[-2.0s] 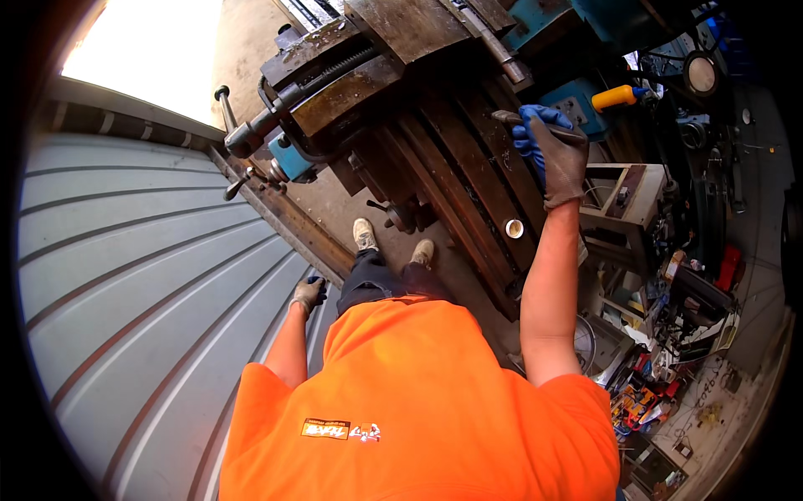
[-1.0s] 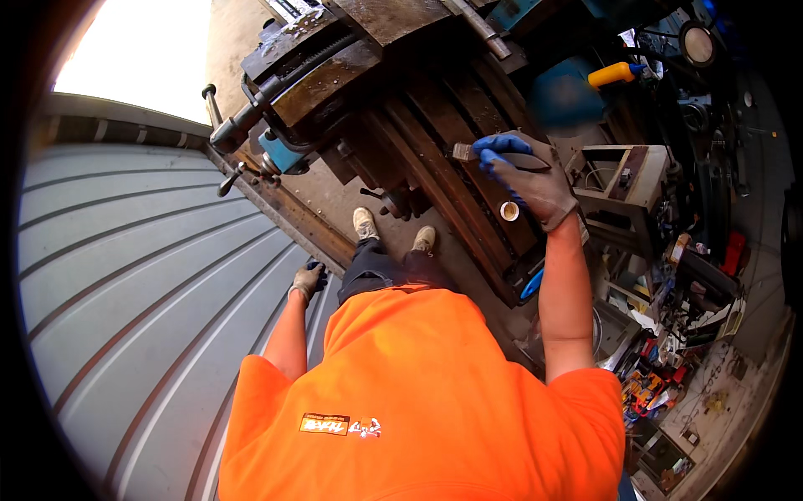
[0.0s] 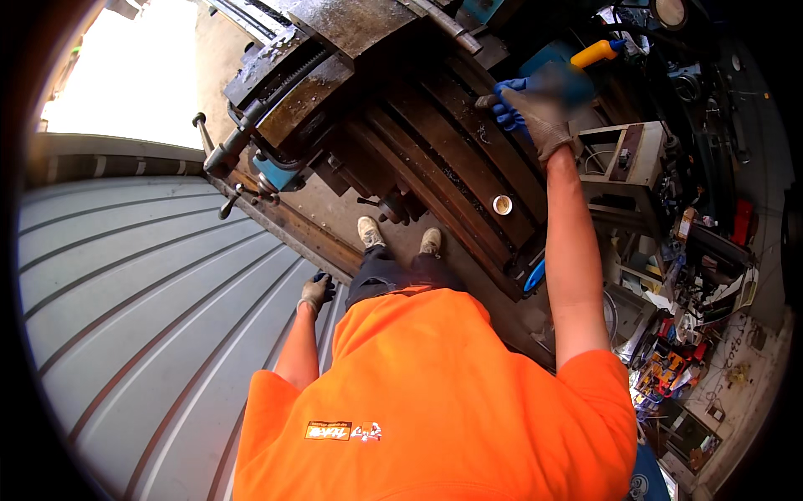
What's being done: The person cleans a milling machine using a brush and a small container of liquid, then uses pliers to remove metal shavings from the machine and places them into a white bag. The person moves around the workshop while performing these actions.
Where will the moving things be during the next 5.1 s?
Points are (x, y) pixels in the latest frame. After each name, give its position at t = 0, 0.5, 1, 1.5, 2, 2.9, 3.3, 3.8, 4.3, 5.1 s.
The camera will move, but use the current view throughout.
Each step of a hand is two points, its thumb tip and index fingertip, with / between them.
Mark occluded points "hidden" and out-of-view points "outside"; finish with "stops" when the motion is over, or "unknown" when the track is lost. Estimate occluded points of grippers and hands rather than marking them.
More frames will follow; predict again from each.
small dark-handled paintbrush: (512, 105) (525, 129) (490, 84) (520, 83) (488, 70) (517, 87) (491, 91) (551, 164) (569, 199) (582, 196)
left hand: (327, 274)/(329, 274) (327, 268)/(330, 271) (328, 268)/(331, 269) (329, 277)/(331, 279) (326, 274)/(329, 276) (331, 284)/(333, 287) (327, 282)/(328, 284) (332, 278)/(333, 279) (333, 278)/(335, 279) (531, 286)/(527, 253)
right hand: (499, 87)/(497, 90) (511, 122)/(511, 126) (479, 78)/(476, 77) (513, 76)/(506, 76) (480, 63)/(475, 65) (512, 85)/(509, 81) (488, 96)/(486, 85) (547, 168)/(544, 159) (567, 206)/(564, 192) (585, 197)/(581, 183)

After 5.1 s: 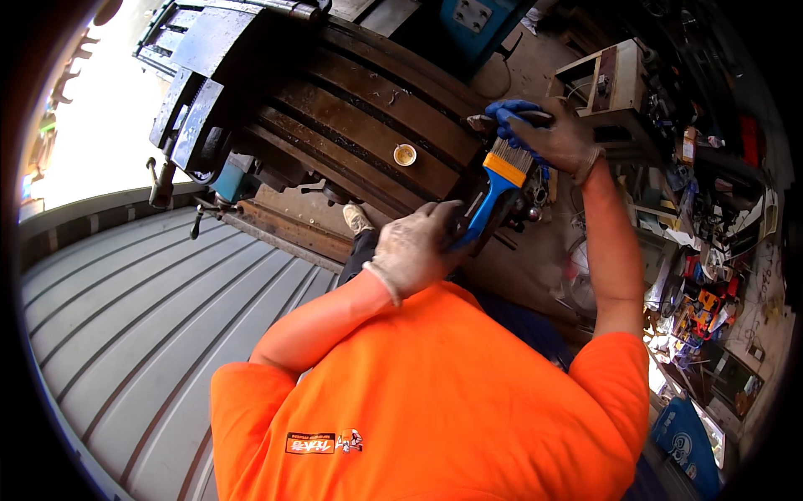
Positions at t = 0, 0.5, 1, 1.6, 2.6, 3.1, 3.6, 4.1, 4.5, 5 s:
small dark-handled paintbrush: (509, 121) (479, 87) (372, 19) (418, 66) (370, 33) (458, 110) (541, 178) (538, 198) (543, 172) (327, 58)
wide blue and yellow paintbrush: (501, 179) (506, 184) (366, 209) (302, 226) (298, 229) (308, 219) (323, 211) (323, 210) (311, 211) (284, 210)
left hand: (469, 243)/(458, 204) (486, 221)/(482, 187) (366, 273)/(353, 236) (325, 282)/(312, 257) (320, 278)/(307, 255) (328, 276)/(312, 248) (334, 268)/(322, 239) (335, 268)/(323, 239) (327, 266)/(314, 237) (310, 265)/(295, 238)
right hand: (509, 120)/(507, 108) (477, 85)/(467, 76) (370, 19)/(370, 16) (411, 70)/(413, 66) (372, 42)/(363, 31) (475, 124)/(460, 114) (545, 203)/(537, 181) (547, 214)/(539, 197) (564, 167)/(547, 157) (330, 65)/(329, 52)

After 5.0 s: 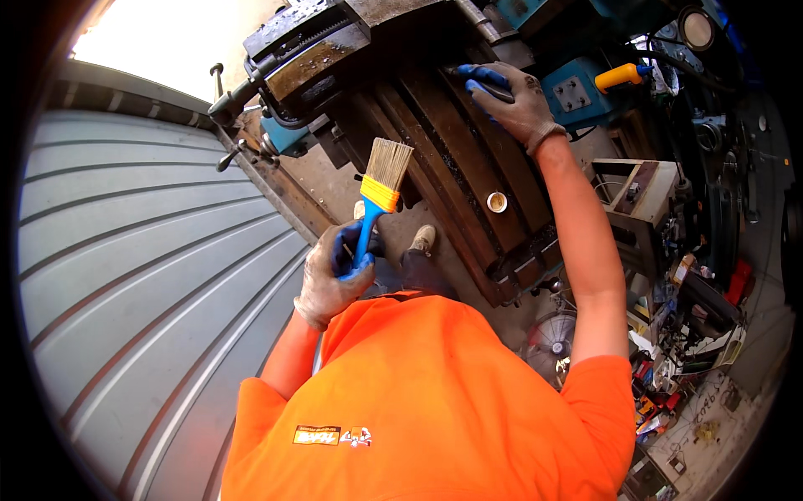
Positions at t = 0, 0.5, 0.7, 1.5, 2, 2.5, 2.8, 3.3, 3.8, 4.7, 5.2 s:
small dark-handled paintbrush: (477, 81) (567, 249) (593, 274) (529, 146) (504, 149) (537, 176) (562, 167) (473, 77) (472, 92) (540, 212) (578, 254)
wide blue and yellow paintbrush: (376, 202) (385, 198) (392, 197) (371, 200) (400, 201) (517, 203) (528, 202) (411, 199) (376, 197) (406, 162) (419, 166)
small white cup: (497, 202) (497, 202) (497, 202) (497, 202) (497, 202) (495, 198) (471, 200) (421, 204) (360, 212) (413, 183) (430, 188)
left hand: (367, 262)/(361, 229) (367, 252)/(367, 221) (374, 252)/(378, 221) (366, 256)/(364, 233) (401, 246)/(404, 224) (499, 224)/(483, 197) (495, 218)/(489, 196) (416, 219)/(398, 202) (391, 215)/(366, 195) (420, 198)/(397, 172) (434, 200)/(413, 176)
right hand: (480, 91)/(478, 76) (573, 262)/(573, 248) (604, 281)/(596, 265) (552, 158)/(542, 139) (503, 160)/(500, 137) (565, 191)/(558, 173) (586, 178)/(575, 165) (468, 73)/(469, 65) (459, 95)/(467, 85) (533, 219)/(533, 203) (576, 257)/(574, 241)

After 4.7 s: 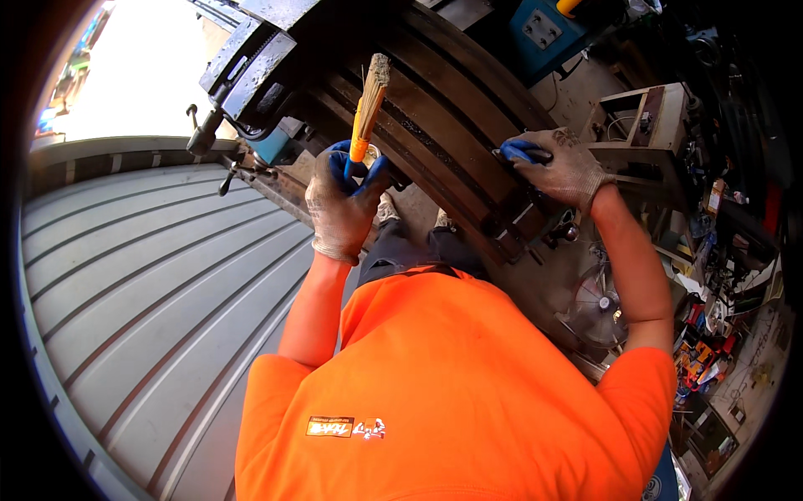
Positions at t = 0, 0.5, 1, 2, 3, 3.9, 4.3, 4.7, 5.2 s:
small dark-handled paintbrush: (521, 154) (578, 191) (537, 185) (561, 213) (429, 17) (587, 192) (557, 220) (569, 200) (363, 59)
wide blue and yellow paintbrush: (361, 139) (377, 139) (423, 136) (450, 116) (307, 202) (343, 196) (354, 201) (350, 203) (321, 200)
small white cup: (369, 157) (389, 157) (428, 156) (467, 141) stops
left hand: (385, 169)/(356, 151) (401, 168)/(375, 150) (436, 167)/(413, 148) (458, 150)/(434, 129) (343, 215)/(324, 205) (376, 218)/(360, 207) (384, 220)/(369, 208) (380, 223)/(362, 216) (345, 216)/(329, 208)
right hand: (513, 162)/(513, 146) (575, 195)/(570, 178) (532, 198)/(529, 172) (566, 245)/(567, 222) (421, 23)/(425, 15) (592, 206)/(590, 184) (561, 255)/(563, 230) (579, 213)/(574, 194) (363, 63)/(364, 55)

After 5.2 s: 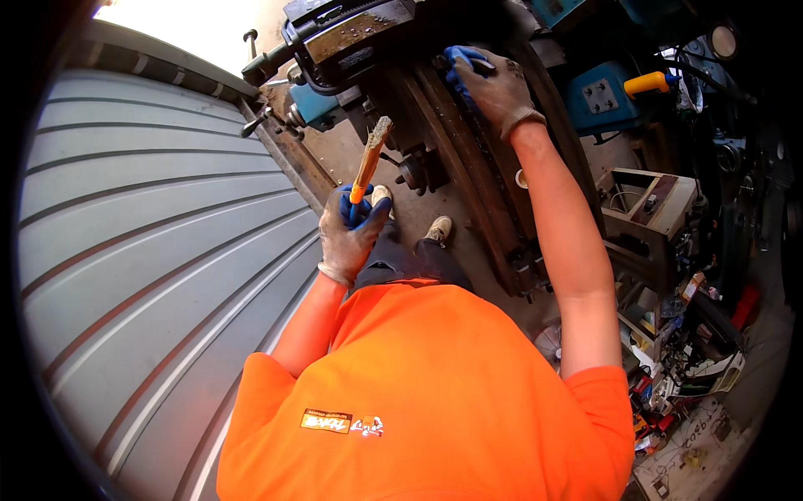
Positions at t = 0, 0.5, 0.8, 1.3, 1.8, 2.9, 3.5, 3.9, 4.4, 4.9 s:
small dark-handled paintbrush: (462, 63) (516, 190) (540, 254) (586, 280) (548, 280) (537, 253) (557, 285) (574, 277) (474, 93) (504, 205)
wide blue and yellow paintbrush: (363, 179) (363, 157) (400, 167) (443, 189) (444, 190) (393, 174) (429, 176) (416, 177) (369, 169) (360, 159)
left hand: (383, 204)/(367, 190) (389, 190)/(374, 177) (405, 199)/(391, 183) (430, 214)/(416, 197) (433, 216)/(415, 201) (405, 199)/(386, 187) (422, 204)/(406, 188) (412, 204)/(397, 189) (373, 193)/(360, 182) (369, 187)/(354, 177)
right hand: (463, 67)/(462, 59) (508, 198)/(511, 177) (535, 267)/(539, 244) (584, 298)/(590, 279) (539, 310)/(548, 289) (532, 262)/(535, 240) (540, 310)/(547, 287) (563, 304)/(574, 282) (467, 99)/(465, 84) (501, 223)/(502, 204)

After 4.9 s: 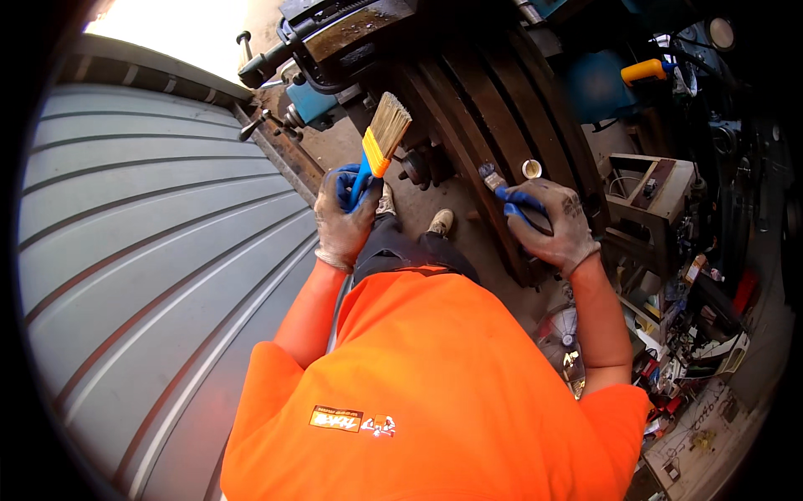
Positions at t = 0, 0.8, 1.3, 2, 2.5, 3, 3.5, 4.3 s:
small dark-handled paintbrush: (514, 198) (580, 262) (597, 259) (571, 137) (376, 34) outside outside outside
wide blue and yellow paintbrush: (373, 158) (560, 228) (586, 242) (315, 68) stops
left hand: (377, 185)/(362, 175) (486, 235)/(490, 208) (512, 232)/(523, 204) (461, 193)/(460, 156) (384, 159)/(385, 130) (361, 134)/(362, 110) (357, 131)/(358, 110) (355, 136)/(355, 115)
right hand: (513, 216)/(512, 197) (569, 280)/(581, 261) (594, 275)/(598, 258) (577, 153)/(578, 127) (383, 48)/(377, 20) outside outside outside

